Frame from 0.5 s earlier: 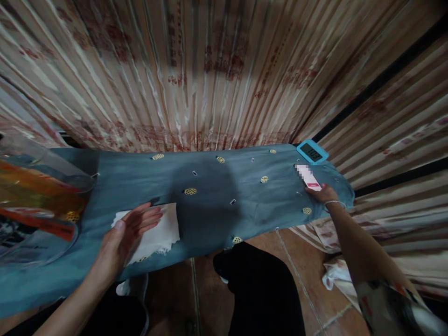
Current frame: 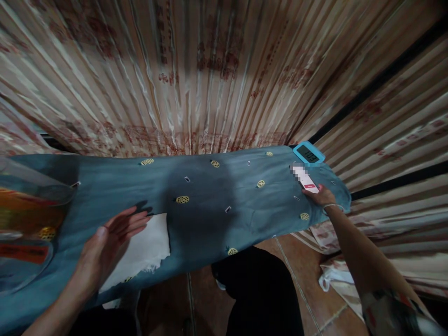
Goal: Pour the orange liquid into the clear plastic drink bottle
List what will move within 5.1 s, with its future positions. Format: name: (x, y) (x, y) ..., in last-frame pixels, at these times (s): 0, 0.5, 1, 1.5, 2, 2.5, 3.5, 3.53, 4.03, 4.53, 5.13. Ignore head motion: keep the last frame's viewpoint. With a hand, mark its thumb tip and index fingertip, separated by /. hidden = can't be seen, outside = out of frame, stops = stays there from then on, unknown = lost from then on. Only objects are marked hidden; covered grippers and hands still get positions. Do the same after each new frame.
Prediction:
clear plastic drink bottle: (20, 257) (20, 257) (20, 257) outside (9, 237) (28, 246) (14, 254) (15, 256) outside outside outside
white bottle cap: hidden hidden hidden outside outside outside hidden hidden hidden hidden (156, 273)
left hand: (105, 222)/(135, 211) (53, 289)/(91, 253) outside outside outside outside outside outside outside outside outside
right hand: (309, 188)/(313, 185) (279, 201)/(289, 190) (148, 279)/(157, 244) (152, 303)/(153, 278) (135, 240)/(140, 224) unknown

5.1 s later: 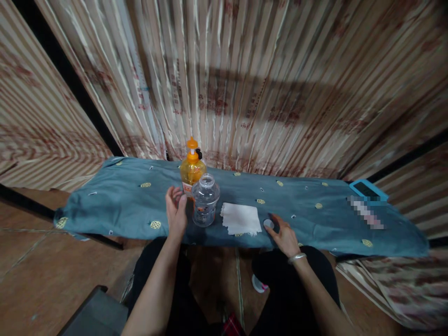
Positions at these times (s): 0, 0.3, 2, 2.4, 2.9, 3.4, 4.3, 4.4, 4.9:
orange soap bottle: (193, 174) (193, 174) (159, 170) (224, 259) (258, 291) (256, 300) (272, 324) (273, 321) (279, 332)
orange pump with tube: (193, 151) (193, 151) (166, 133) (240, 211) (291, 230) (286, 241) (302, 247) (299, 243) (310, 229)
left hand: (185, 197)/(176, 186) (193, 185)/(171, 173) (175, 187)/(147, 170) (234, 284)/(217, 246) (270, 314)/(252, 265) (269, 321)/(248, 271) outside/(264, 283) outside/(263, 283) outside/(272, 291)
right hand: (266, 223)/(268, 215) (258, 199)/(260, 190) (158, 150)/(168, 147) (228, 231)/(232, 218) (275, 244)/(268, 232) (282, 257)/(270, 233) (300, 261)/(277, 230) (292, 260)/(278, 228) (309, 231)/(288, 213)

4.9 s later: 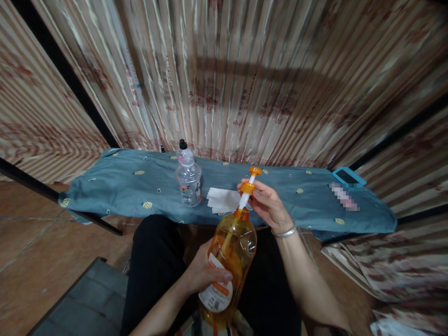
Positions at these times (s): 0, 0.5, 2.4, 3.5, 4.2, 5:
white bottle cap: (249, 205) (249, 205) (249, 205) (251, 203) (271, 199) (271, 199)
orange soap bottle: (228, 264) (225, 238) (228, 205) (223, 203) (231, 176) (229, 174)
orange pump with tube: (249, 186) (272, 176) (306, 183) (291, 197) stops
left hand: (232, 277)/(233, 246) (226, 259)/(217, 229) (223, 239)/(214, 219) (222, 237)/(213, 216) (233, 194)/(223, 179) (220, 203)/(211, 188)
right hand: (252, 191)/(243, 181) (270, 181)/(273, 171) (301, 179)/(301, 175) (251, 205)/(250, 199) (240, 196)/(239, 186) unknown

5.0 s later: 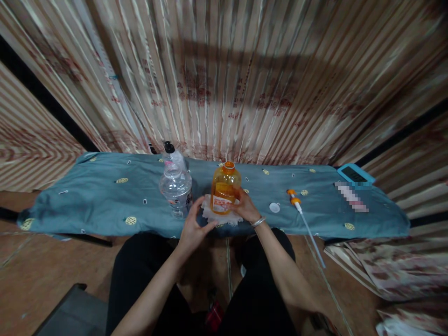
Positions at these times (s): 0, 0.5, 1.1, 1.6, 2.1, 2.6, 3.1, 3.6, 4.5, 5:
clear plastic drink bottle: (177, 191) (177, 192) (181, 200) (216, 239) (243, 241) (258, 220) (255, 223) (260, 224) (266, 226) (264, 225)
orange soap bottle: (225, 195) (224, 192) (223, 195) (223, 195) (223, 195) (224, 187) stops
left hand: (216, 219)/(205, 200) (191, 209)/(164, 187) (194, 210)/(177, 196) (229, 272)/(218, 232) (226, 267)/(231, 220) (230, 199)/(219, 172) (228, 198)/(218, 177) (226, 199)/(218, 178) (231, 200)/(223, 180) (231, 201)/(222, 180)

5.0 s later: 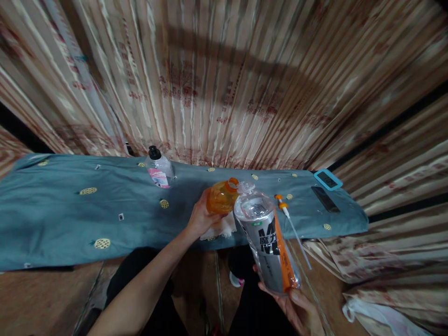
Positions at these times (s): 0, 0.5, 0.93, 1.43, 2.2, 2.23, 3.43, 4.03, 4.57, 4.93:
clear plastic drink bottle: (265, 240) (268, 241) (270, 240) (271, 240) (273, 241) (273, 242) (277, 241) (278, 241) (274, 240) (274, 242)
right hand: (289, 289)/(279, 261) (293, 290)/(281, 262) (295, 289)/(285, 259) (296, 290)/(280, 260) (299, 289)/(291, 259) (299, 289)/(290, 260) (305, 288)/(291, 266) (306, 289)/(298, 261) (301, 296)/(297, 259) (305, 300)/(302, 254)

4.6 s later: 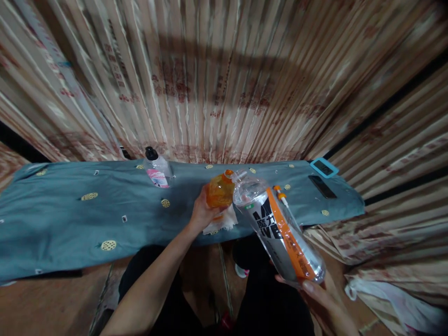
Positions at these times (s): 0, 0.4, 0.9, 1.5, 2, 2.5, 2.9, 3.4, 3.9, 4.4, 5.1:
right hand: (303, 275)/(297, 243) (306, 278)/(302, 238) (303, 279)/(299, 244) (304, 288)/(302, 248) (299, 290)/(296, 250) (294, 293)/(293, 248) (294, 294)/(295, 246) (293, 290)/(296, 244) stops

